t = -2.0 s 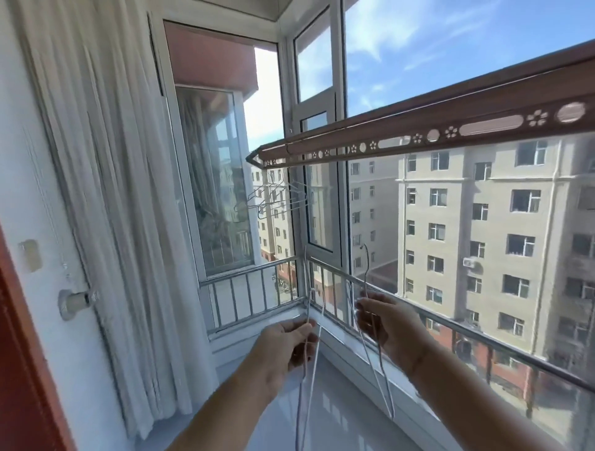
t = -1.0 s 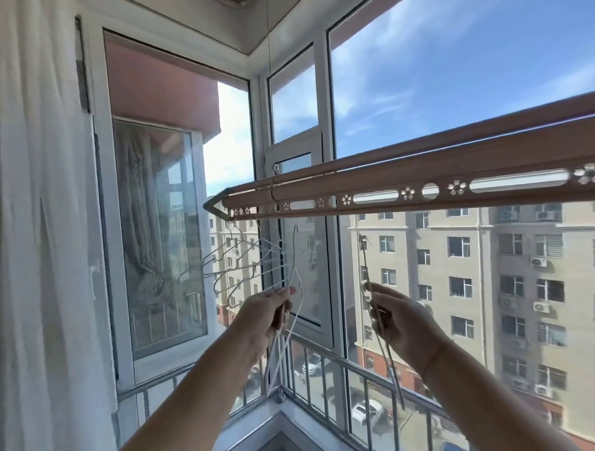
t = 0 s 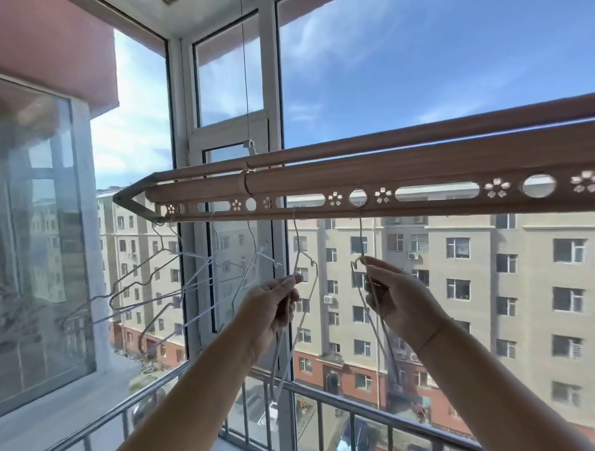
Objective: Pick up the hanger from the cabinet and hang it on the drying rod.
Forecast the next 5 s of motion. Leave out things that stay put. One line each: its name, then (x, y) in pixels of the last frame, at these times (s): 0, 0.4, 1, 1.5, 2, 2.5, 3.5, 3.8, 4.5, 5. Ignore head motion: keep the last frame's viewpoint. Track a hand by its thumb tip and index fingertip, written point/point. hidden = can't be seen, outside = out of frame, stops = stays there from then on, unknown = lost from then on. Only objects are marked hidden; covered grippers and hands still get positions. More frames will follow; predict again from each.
pale pink wire hanger: (293, 302) (276, 298) (281, 310) hidden hidden hidden hidden hidden hidden hidden
pale wire hanger: (374, 307) (366, 297) (346, 294) hidden hidden hidden hidden hidden hidden hidden
left hand: (293, 285)/(303, 283) (271, 317)/(279, 322) outside unknown
right hand: (365, 271)/(357, 260) (393, 295)/(384, 288) outside unknown

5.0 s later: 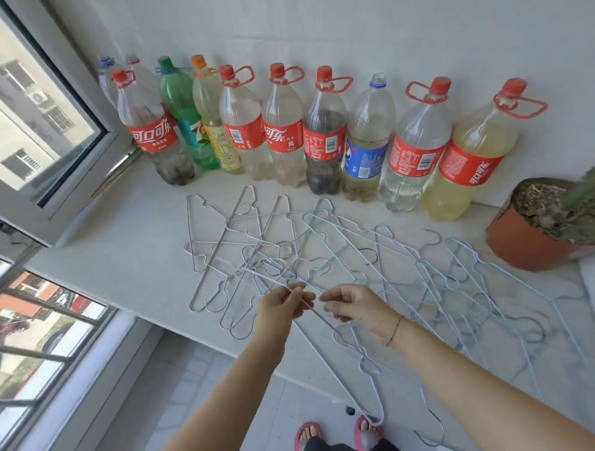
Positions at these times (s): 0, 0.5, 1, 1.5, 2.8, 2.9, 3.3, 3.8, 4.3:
lavender wire hanger: (311, 312) (366, 310) (437, 325) (447, 328) (450, 335) (441, 329) (348, 315) outside hidden
light blue wire hanger: (507, 284) (507, 284) (507, 284) (513, 312) (529, 365) (524, 361) (426, 306) (305, 356) outside
left hand: (300, 289)/(308, 289) (361, 273)/(372, 272) (425, 288)/(437, 287) (432, 294)/(443, 292) (437, 285)/(443, 275) (429, 281)/(432, 268) (339, 258)/(345, 244) (148, 402)/(132, 355) unknown
right hand: (326, 308)/(322, 301) (502, 324)/(501, 317) (530, 371)/(529, 369) (556, 336)/(575, 332) (537, 325)/(521, 314) (525, 319)/(511, 309) (429, 273)/(415, 262) (266, 345)/(245, 347) unknown

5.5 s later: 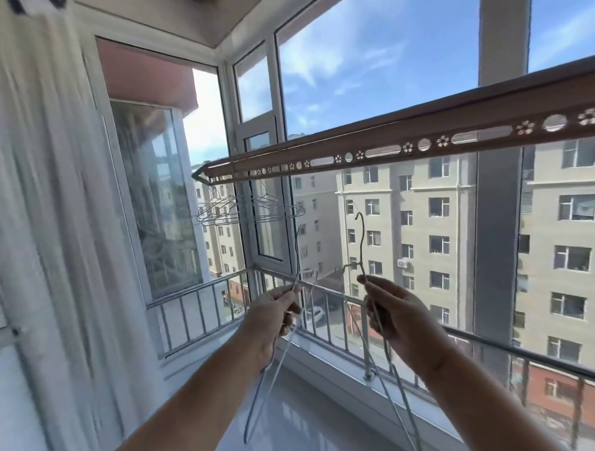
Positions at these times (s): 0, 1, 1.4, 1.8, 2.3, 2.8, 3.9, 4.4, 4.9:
lavender wire hanger: (277, 349) (265, 229) (271, 217) (280, 221) (277, 214) (276, 214) hidden hidden hidden
light blue wire hanger: (381, 349) (310, 230) (310, 221) (310, 223) (307, 223) (306, 215) hidden hidden hidden
left hand: (291, 297)/(303, 289) (270, 208)/(277, 208) (277, 198)/(283, 197) (282, 200)/(288, 200) (267, 225)/(272, 228) (313, 278)/(320, 273) outside unknown
right hand: (363, 290)/(354, 281) (301, 203)/(299, 199) (299, 196)/(299, 193) (301, 200)/(301, 199) (310, 227)/(311, 225) (331, 267)/(344, 259) outside unknown

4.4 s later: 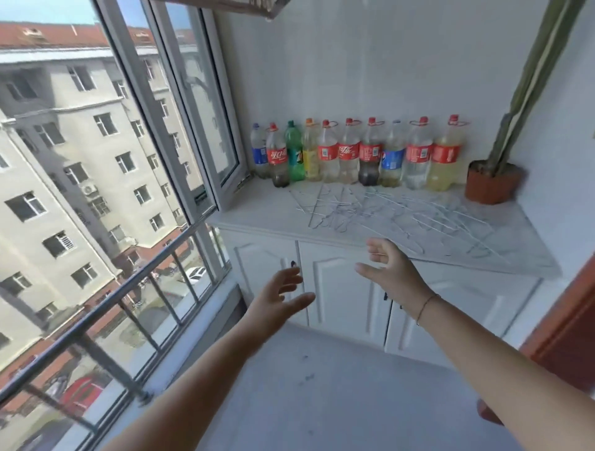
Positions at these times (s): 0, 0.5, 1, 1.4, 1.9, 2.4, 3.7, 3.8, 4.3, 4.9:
teal wire hanger: hidden hidden (405, 211) (405, 211) (405, 211) (404, 212) (403, 205) (405, 203) (389, 178) (402, 197)
left hand: (314, 295)/(302, 269) (359, 229)/(352, 216) (364, 204)/(358, 198) (356, 202)/(351, 201) (353, 210)/(349, 210) (353, 212)/(351, 213) (352, 204)/(354, 202) (352, 203)/(353, 201) (351, 211)/(350, 211) (346, 205)/(347, 204)
right hand: (354, 263)/(363, 241) (397, 223)/(404, 211) (403, 196)/(405, 190) (394, 197)/(395, 194) (370, 197)/(370, 196) (421, 202)/(428, 201) (390, 200)/(389, 204) (391, 191)/(389, 195) (377, 167)/(375, 172) (385, 184)/(387, 189)

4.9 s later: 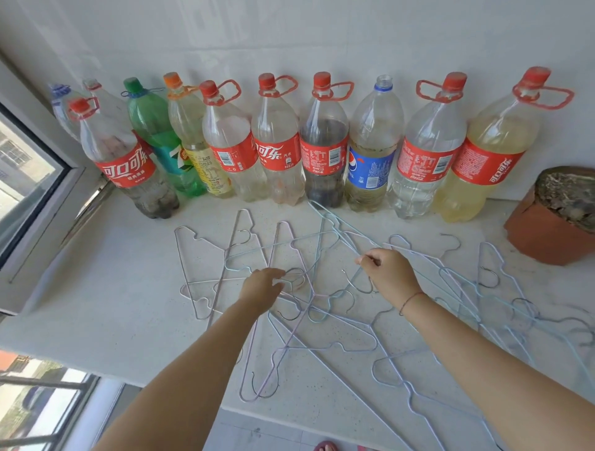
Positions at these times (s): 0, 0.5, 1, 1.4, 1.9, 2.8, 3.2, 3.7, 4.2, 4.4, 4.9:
teal wire hanger: (395, 265) (395, 266) (400, 253) (382, 268) (304, 297) hidden hidden hidden hidden hidden hidden
mint green wire hanger: (274, 259) (274, 258) (261, 246) (235, 256) (172, 371) hidden hidden hidden hidden hidden hidden
left hand: (282, 284)/(285, 273) (290, 276)/(292, 275) (266, 233)/(268, 234) (235, 254)/(236, 252) (136, 404)/(144, 396) unknown
right hand: (361, 257)/(367, 273) (369, 255)/(363, 264) (390, 236)/(377, 245) (362, 230)/(372, 263) (295, 287)/(303, 313) unknown

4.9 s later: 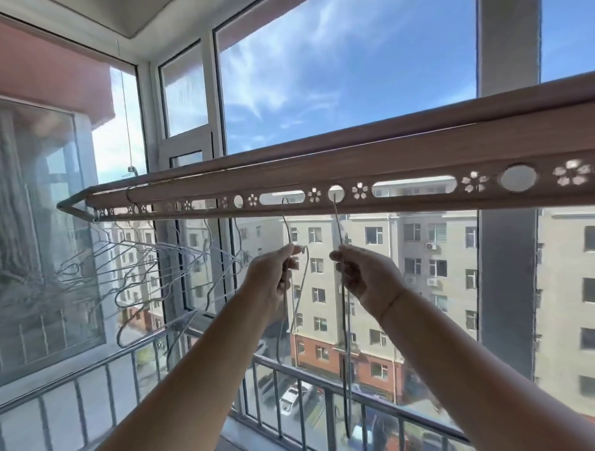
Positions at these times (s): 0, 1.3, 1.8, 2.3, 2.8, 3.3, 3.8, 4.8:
teal wire hanger: (345, 307) (379, 318) hidden hidden hidden hidden hidden hidden
mint green wire hanger: (291, 288) (325, 306) hidden hidden hidden hidden hidden hidden
left hand: (291, 249)/(302, 253) outside unknown
right hand: (338, 248)/(333, 253) outside unknown

